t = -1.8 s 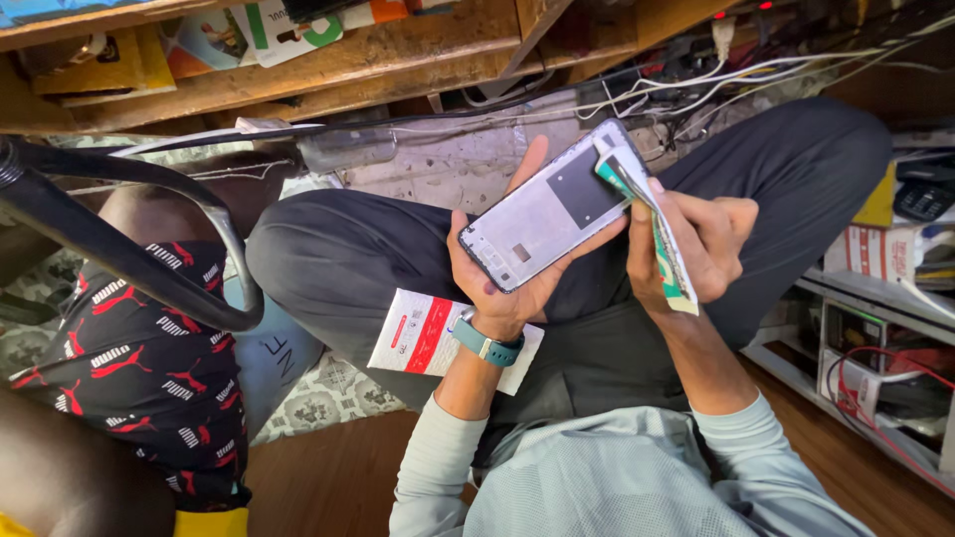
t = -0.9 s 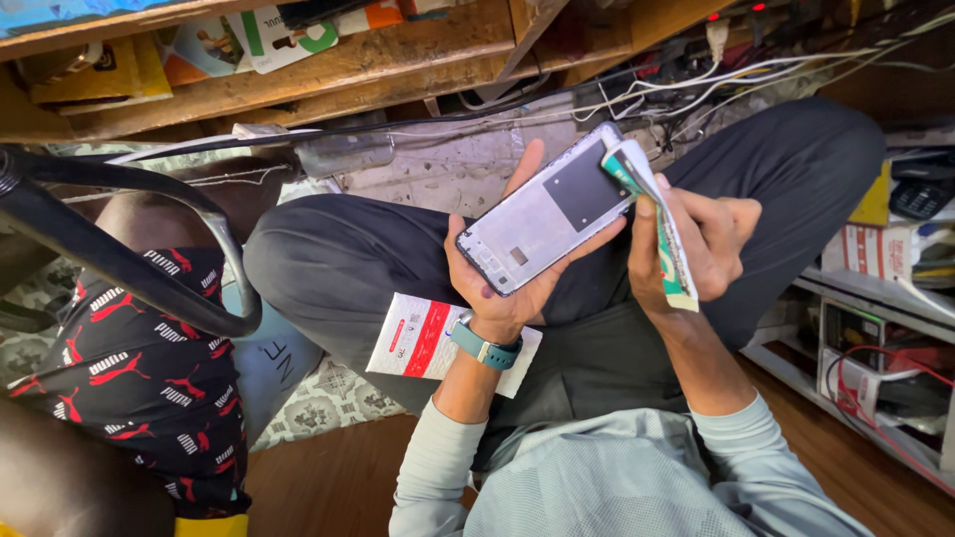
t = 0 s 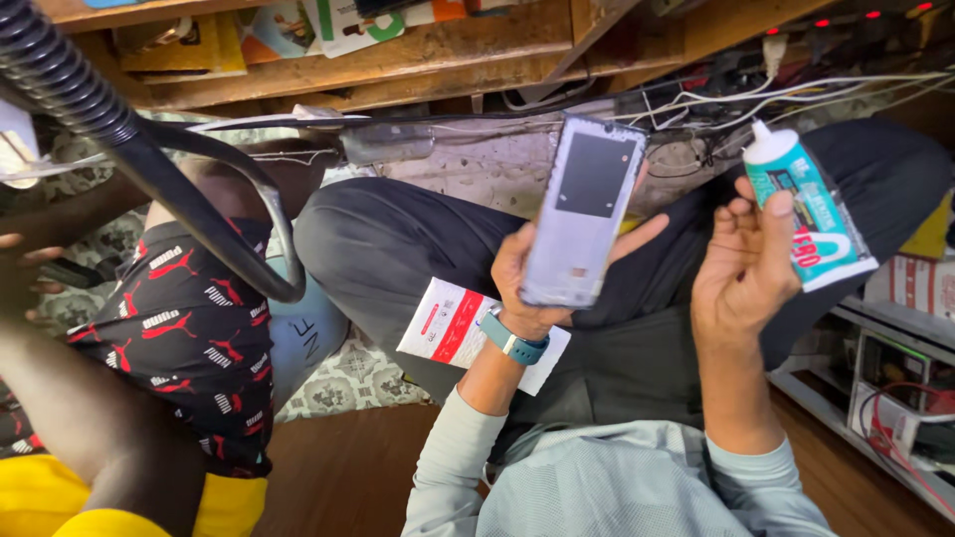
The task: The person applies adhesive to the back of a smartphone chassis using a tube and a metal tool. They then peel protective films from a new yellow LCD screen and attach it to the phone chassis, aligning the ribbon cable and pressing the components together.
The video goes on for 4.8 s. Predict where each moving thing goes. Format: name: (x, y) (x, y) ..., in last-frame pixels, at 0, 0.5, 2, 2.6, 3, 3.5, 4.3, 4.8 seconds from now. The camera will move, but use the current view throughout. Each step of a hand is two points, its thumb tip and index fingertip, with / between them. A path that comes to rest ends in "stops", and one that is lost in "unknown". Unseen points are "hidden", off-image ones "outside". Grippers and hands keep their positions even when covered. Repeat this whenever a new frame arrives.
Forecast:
silver smartphone chassis: (583, 212) (567, 210) (578, 225) (577, 224) (575, 226) (557, 204) stops
teal and white adhesive tube: (806, 209) (704, 229) (624, 243) (623, 242) (627, 242) (598, 266) (585, 265) (588, 264)
left hand: (526, 224)/(596, 145) (508, 211)/(569, 155) (517, 187)/(550, 135) (520, 189)/(563, 139) (517, 194)/(565, 138) (472, 199)/(543, 138) (480, 196)/(551, 144) (478, 197)/(550, 142)
right hand: (792, 205)/(775, 186) (664, 209)/(660, 183) (589, 216)/(595, 203) (587, 217)/(594, 202) (593, 214)/(599, 201) (557, 243)/(566, 225) (548, 241)/(550, 229) (551, 240)/(553, 228)

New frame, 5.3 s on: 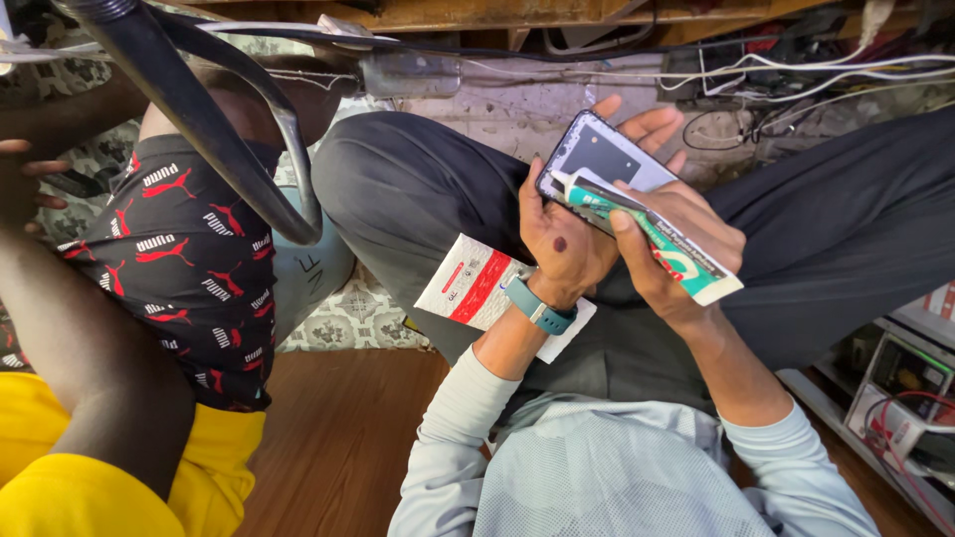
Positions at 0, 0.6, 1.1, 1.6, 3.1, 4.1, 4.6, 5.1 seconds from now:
silver smartphone chassis: (616, 178) (618, 179) (620, 181) (629, 200) (646, 206) (648, 221) stops
teal and white adhesive tube: (654, 236) (655, 233) (655, 235) (871, 217) outside outside outside outside
left hand: (532, 152)/(618, 102) (531, 152)/(620, 102) (532, 154)/(621, 104) (528, 155)/(628, 105) (566, 153)/(636, 79) (562, 167)/(639, 94) (566, 168)/(645, 97) (570, 173)/(645, 102)
right hand: (618, 202)/(627, 189) (622, 201)/(629, 185) (621, 203)/(628, 188) (854, 212)/(847, 179) outside outside unknown

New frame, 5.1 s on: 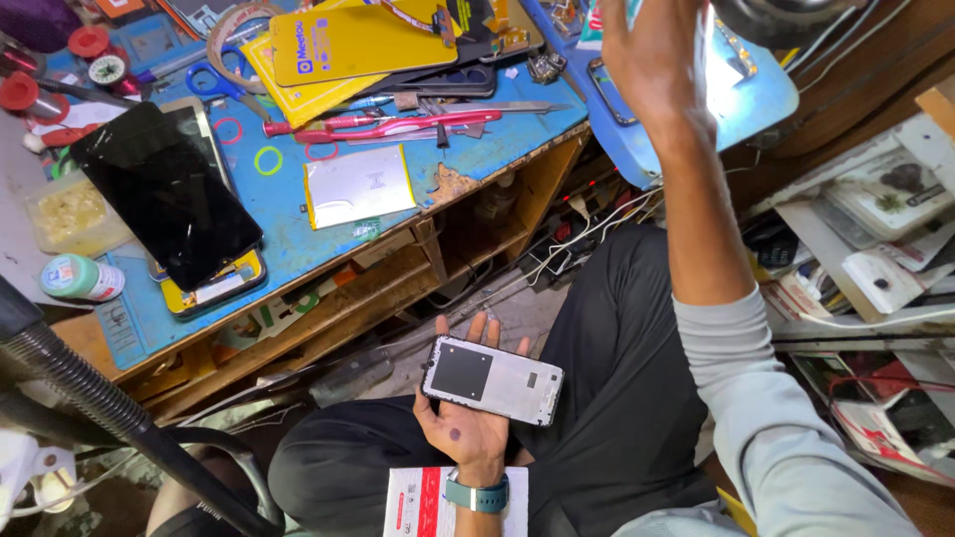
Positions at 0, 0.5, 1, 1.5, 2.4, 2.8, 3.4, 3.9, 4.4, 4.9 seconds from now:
silver smartphone chassis: (492, 380) (485, 376) (483, 378) (486, 378) (483, 376) (484, 378) (487, 377) (465, 366) stops
slim metal tool: (425, 134) (425, 134) (425, 134) (425, 134) (435, 123) (451, 129) (496, 83) (569, 345) (505, 369) (500, 362)
left hand: (417, 382)/(442, 318) (407, 379)/(436, 318) (409, 383)/(435, 319) (410, 383)/(437, 317) (405, 384)/(432, 317) (407, 383)/(433, 319) (411, 381)/(438, 317) (391, 375)/(432, 309) (399, 376)/(431, 314) (401, 375)/(430, 314)

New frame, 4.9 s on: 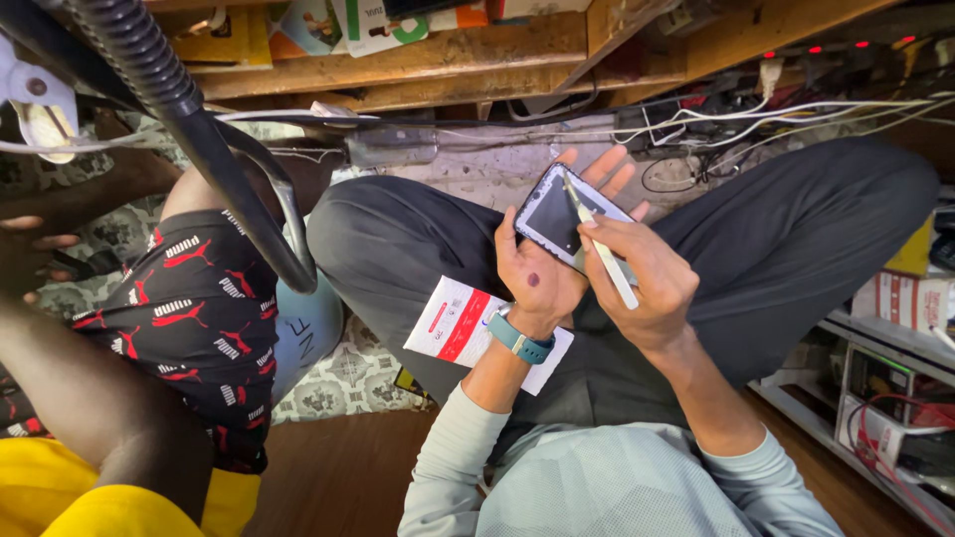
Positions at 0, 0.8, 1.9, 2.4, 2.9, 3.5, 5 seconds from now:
silver smartphone chassis: (582, 231) (598, 235) (600, 240) (601, 240) (593, 247) (595, 240) (583, 239)
slim metal tool: (600, 242) (692, 259) outside outside outside (863, 310) (618, 255)
left hand: (504, 203)/(572, 146) (517, 200)/(592, 147) (512, 200)/(579, 147) (512, 201)/(580, 147) (504, 207)/(571, 152) (501, 200)/(571, 145) (509, 202)/(587, 146)
right hand: (588, 237)/(598, 225) (689, 243)/(706, 220) outside outside outside (865, 242)/(873, 208) (602, 233)/(600, 216)

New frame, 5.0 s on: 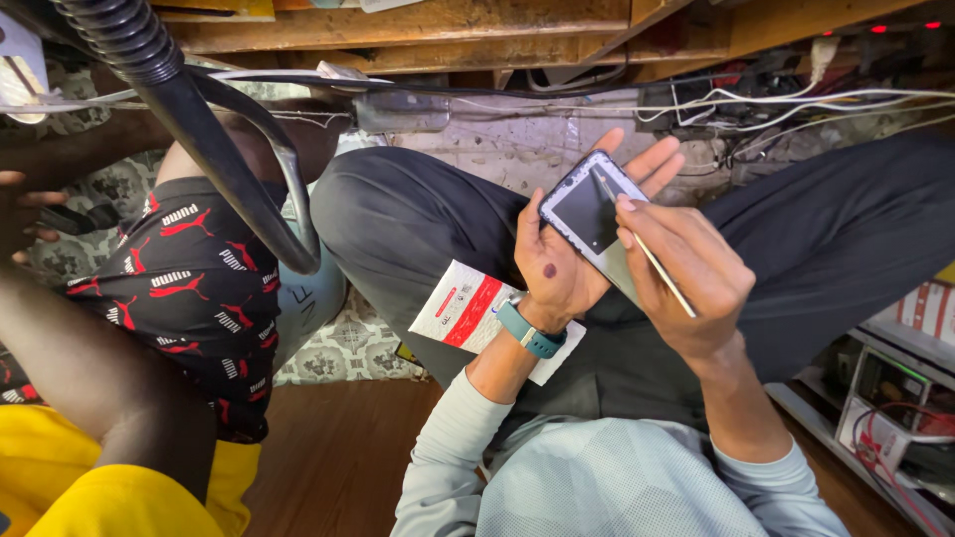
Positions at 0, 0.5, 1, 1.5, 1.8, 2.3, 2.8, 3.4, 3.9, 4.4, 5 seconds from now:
silver smartphone chassis: (606, 227) (607, 224) (607, 225) (623, 227) (624, 225) (619, 224) (613, 233) (611, 226) (622, 213) (610, 213) (610, 224)
teal and white adhesive tube: hidden hidden hidden hidden hidden hidden hidden outside outside outside (721, 274)
slim metal tool: (645, 248) (644, 244) (650, 247) (898, 224) outside (942, 287) outside hidden hidden hidden hidden
left hand: (531, 182)/(619, 128) (533, 184)/(618, 124) (535, 182)/(625, 124) (528, 178)/(612, 119) (527, 175)/(615, 119) (522, 172)/(608, 119) (510, 190)/(604, 136) (510, 184)/(594, 135) (516, 185)/(605, 131) (515, 188)/(599, 130) (524, 195)/(607, 137)
right hand: (629, 223)/(629, 204) (621, 217)/(623, 197) (635, 221)/(634, 202) (872, 241)/(901, 218) outside outside outside outside unknown

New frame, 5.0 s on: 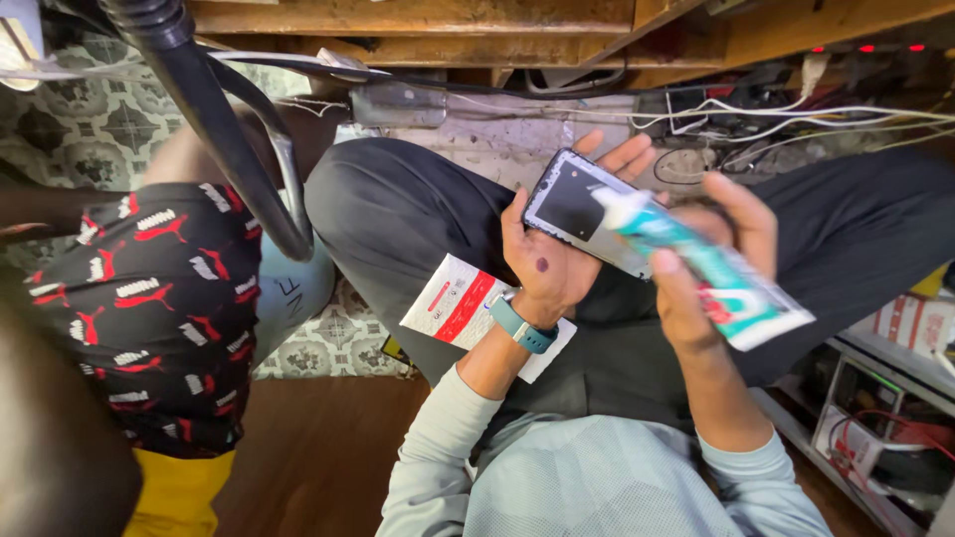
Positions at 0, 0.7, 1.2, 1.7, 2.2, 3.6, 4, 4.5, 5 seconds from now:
teal and white adhesive tube: (706, 265) (656, 248) (654, 246) (653, 246) (653, 244) (706, 245) (652, 247) stops
right hand: (670, 253)/(702, 190) (625, 211)/(631, 209) (626, 208)/(633, 209) (628, 207)/(628, 211) (630, 206)/(631, 210) (667, 215)/(661, 205) (632, 208)/(626, 214) stops

